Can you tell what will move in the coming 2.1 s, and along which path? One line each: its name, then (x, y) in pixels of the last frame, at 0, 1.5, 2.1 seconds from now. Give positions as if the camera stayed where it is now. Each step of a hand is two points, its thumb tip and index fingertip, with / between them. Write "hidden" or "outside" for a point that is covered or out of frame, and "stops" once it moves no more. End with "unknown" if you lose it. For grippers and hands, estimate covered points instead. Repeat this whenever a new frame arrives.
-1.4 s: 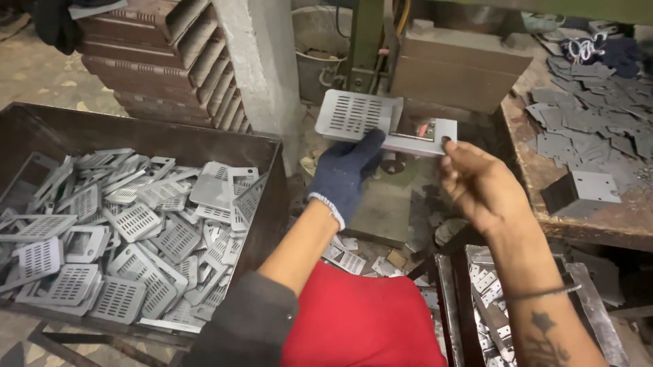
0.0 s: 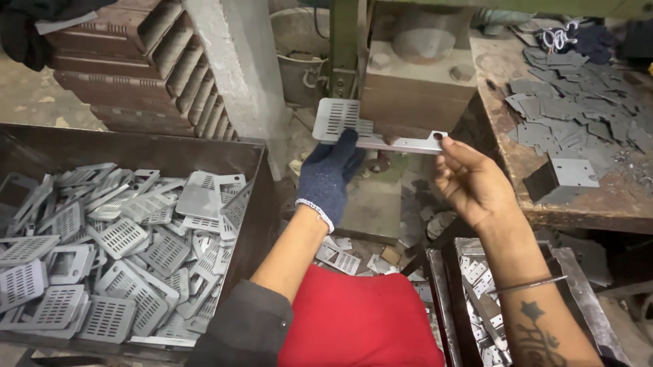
slotted grey metal plate with cutout: (375, 137) (318, 264) (306, 351)
left hand: (349, 140)/(348, 130) (310, 236)/(319, 228) (296, 331)/(302, 317)
right hand: (448, 142)/(445, 143) (552, 189)/(604, 191) (565, 189)/(624, 188)

